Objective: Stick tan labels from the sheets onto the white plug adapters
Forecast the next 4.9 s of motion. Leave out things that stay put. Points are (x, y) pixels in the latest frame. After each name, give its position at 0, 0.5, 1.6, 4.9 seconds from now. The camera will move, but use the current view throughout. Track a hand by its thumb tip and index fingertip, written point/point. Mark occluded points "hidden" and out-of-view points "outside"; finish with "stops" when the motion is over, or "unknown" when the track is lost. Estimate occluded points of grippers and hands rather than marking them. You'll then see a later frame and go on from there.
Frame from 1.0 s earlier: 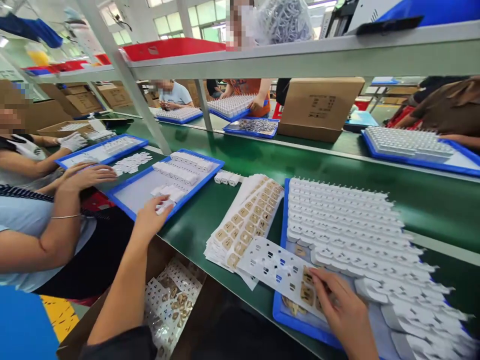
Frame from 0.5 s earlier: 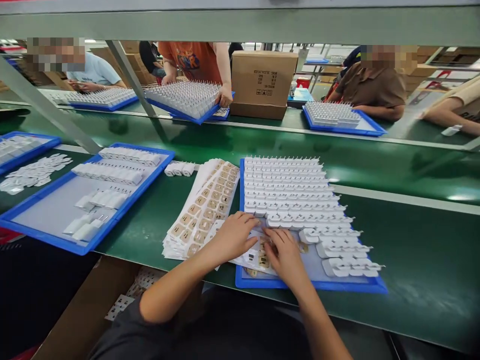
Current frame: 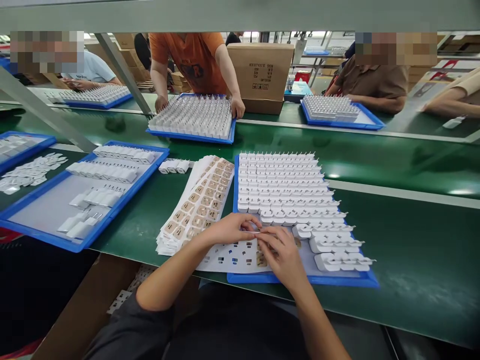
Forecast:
partly used label sheet: (236, 256) (239, 255) (243, 247) (244, 249)
partly filled blue tray of adapters: (291, 212) (291, 212) (291, 212) (282, 223)
full blue tray of adapters: (193, 118) (193, 118) (193, 118) (423, 214)
left hand: (257, 238)/(261, 230) (256, 239)/(264, 230) (229, 232)/(237, 222) (231, 216)/(230, 203)
right hand: (264, 239)/(255, 236) (266, 241)/(261, 243) (249, 233)/(246, 226) (468, 277)/outside

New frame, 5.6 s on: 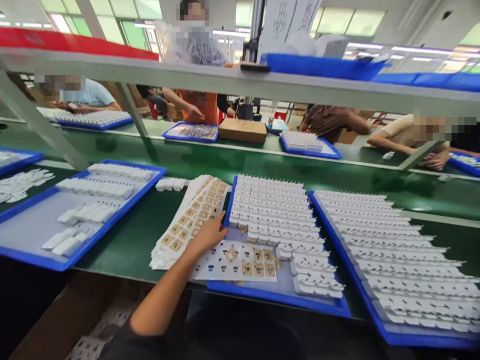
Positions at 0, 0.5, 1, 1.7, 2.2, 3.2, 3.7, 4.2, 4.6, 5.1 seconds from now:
partly used label sheet: (234, 262) (232, 269) (231, 271) (224, 253) stops
white plug adapter: hidden hidden hidden (248, 228) (247, 246) stops
tan label: hidden hidden (239, 256) (253, 263) (249, 272) (256, 260) (252, 257) (251, 257) stops
left hand: (224, 229)/(225, 215) (233, 253)/(233, 247) (237, 252)/(238, 247) (249, 238)/(253, 233) (241, 255)/(238, 238) (248, 264)/(247, 247) (250, 265)/(248, 248) (250, 264)/(249, 248) (250, 264)/(248, 248) (248, 264)/(243, 249)

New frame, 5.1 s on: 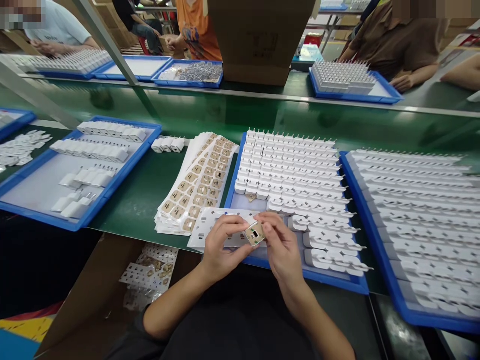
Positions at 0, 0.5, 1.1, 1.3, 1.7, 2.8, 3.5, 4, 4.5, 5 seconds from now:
partly used label sheet: (225, 229) (225, 229) (225, 229) (225, 229) (225, 229) (229, 227) (225, 226) (236, 225) (245, 228) (248, 229)
white plug adapter: (253, 233) (253, 232) (253, 236) (253, 236) (250, 235) (154, 157) stops
left hand: (254, 241)/(248, 227) (253, 239)/(248, 228) (253, 239)/(252, 238) (253, 239)/(252, 241) (253, 242)/(250, 234) (159, 164)/(148, 158) (247, 244)/(256, 230) (251, 228)/(249, 222) (251, 230)/(251, 219) (254, 229)/(256, 218)
right hand: (263, 223)/(256, 220) (256, 235)/(255, 219) (258, 232)/(256, 229) (258, 234)/(256, 231) (261, 228)/(256, 222) (253, 221)/(251, 216) (264, 219)/(253, 211) (262, 227)/(255, 224) (269, 236)/(265, 240) (263, 239)/(258, 242)

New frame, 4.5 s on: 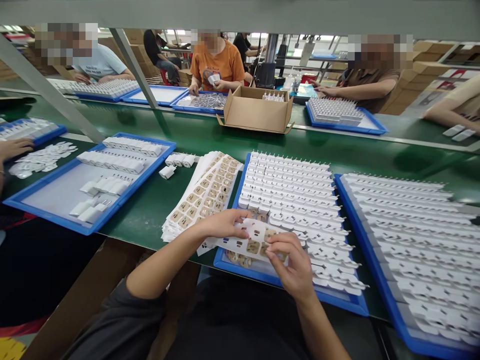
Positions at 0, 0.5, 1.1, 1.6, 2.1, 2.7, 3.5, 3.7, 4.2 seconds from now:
partly used label sheet: (247, 238) (251, 238) (241, 224) stops
white plug adapter: hidden hidden (270, 212) (269, 233) (260, 238) (263, 239) (263, 237) (262, 237) (260, 233)
tan label: hidden (260, 246) (265, 250) (263, 255) (264, 252) (263, 245) (261, 244) (259, 244) (257, 241)
left hand: (252, 241)/(253, 231) (256, 241)/(257, 231) (275, 226)/(278, 219) (259, 243)/(255, 224) (254, 250)/(251, 230) (257, 253)/(260, 231) (255, 252)/(259, 233) (253, 252)/(258, 235) (250, 249)/(251, 236)
right hand: (269, 247)/(265, 250) (264, 250)/(259, 252) (274, 253)/(272, 255) (274, 253)/(274, 256) (272, 245)/(272, 246) (272, 236)/(273, 238) (266, 237)/(269, 238) (264, 237)/(267, 238) (252, 244)/(259, 232)

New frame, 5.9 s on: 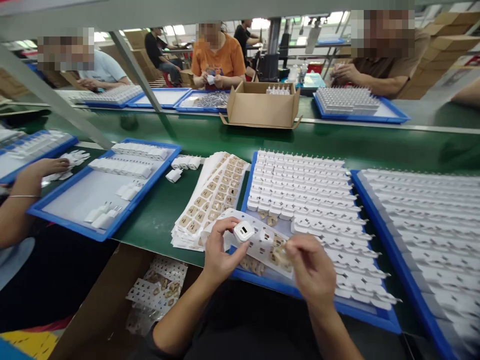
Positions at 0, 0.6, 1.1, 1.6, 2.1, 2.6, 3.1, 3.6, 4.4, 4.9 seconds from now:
partly used label sheet: (253, 240) (249, 242) (249, 239) (249, 243) (254, 244) (257, 254) (264, 256) (242, 233) stops
white plug adapter: (243, 231) (172, 177) (175, 177) (171, 179) stops
white plug adapter: hidden hidden hidden hidden hidden hidden hidden (249, 201) (272, 250) (270, 250)
tan label: hidden hidden hidden hidden hidden hidden (289, 255) (288, 249) (283, 266) (279, 265)
left hand: (245, 240)/(235, 225) (183, 181)/(177, 176) (183, 181)/(175, 172) (181, 182)/(174, 176) (250, 225)/(252, 210) (277, 243)/(282, 227) (274, 239)/(277, 229) (252, 209)/(258, 201) (268, 261)/(272, 235) (268, 261)/(272, 236)
right hand: (288, 245)/(284, 242) (282, 234)/(275, 229) (278, 237)/(271, 227) (277, 237)/(271, 229) (279, 238)/(273, 227) (284, 248)/(276, 242) (296, 253)/(294, 256) (299, 248)/(296, 248) (292, 260)/(290, 258) (287, 258)/(287, 255)

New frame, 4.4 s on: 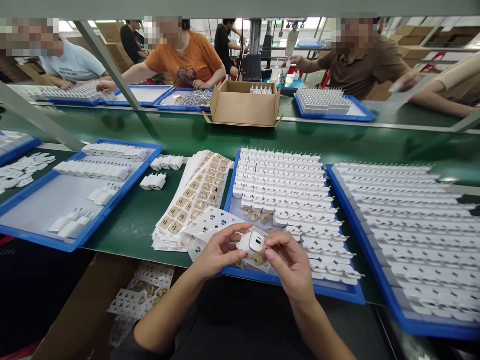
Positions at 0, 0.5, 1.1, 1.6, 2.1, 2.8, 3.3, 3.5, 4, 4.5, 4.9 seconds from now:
white plug adapter: (251, 242) (249, 242) (248, 244) (247, 243) (248, 243) (244, 238) (244, 239) (246, 239) (246, 242) (197, 206) (156, 181)
tan label: (259, 256) (257, 256) (251, 244) (250, 244) (249, 244) (248, 242) (247, 248) (248, 248) (248, 247) hidden hidden
left hand: (247, 253)/(252, 228) (248, 253)/(251, 229) (252, 251)/(249, 233) (252, 250)/(250, 234) (249, 248)/(249, 233) (245, 243)/(244, 237) (249, 246)/(247, 243) (249, 247)/(246, 244) (249, 248)/(247, 238) (196, 212)/(189, 199) (171, 185)/(166, 180)
right hand: (268, 249)/(266, 247) (265, 248)/(264, 245) (260, 238)/(261, 237) (256, 240)/(258, 236) (253, 239)/(256, 234) (246, 241)/(248, 232) (251, 240)/(252, 238) (253, 241)/(251, 239) (255, 239)/(249, 238) (265, 220)/(262, 210) (259, 226)/(254, 220)

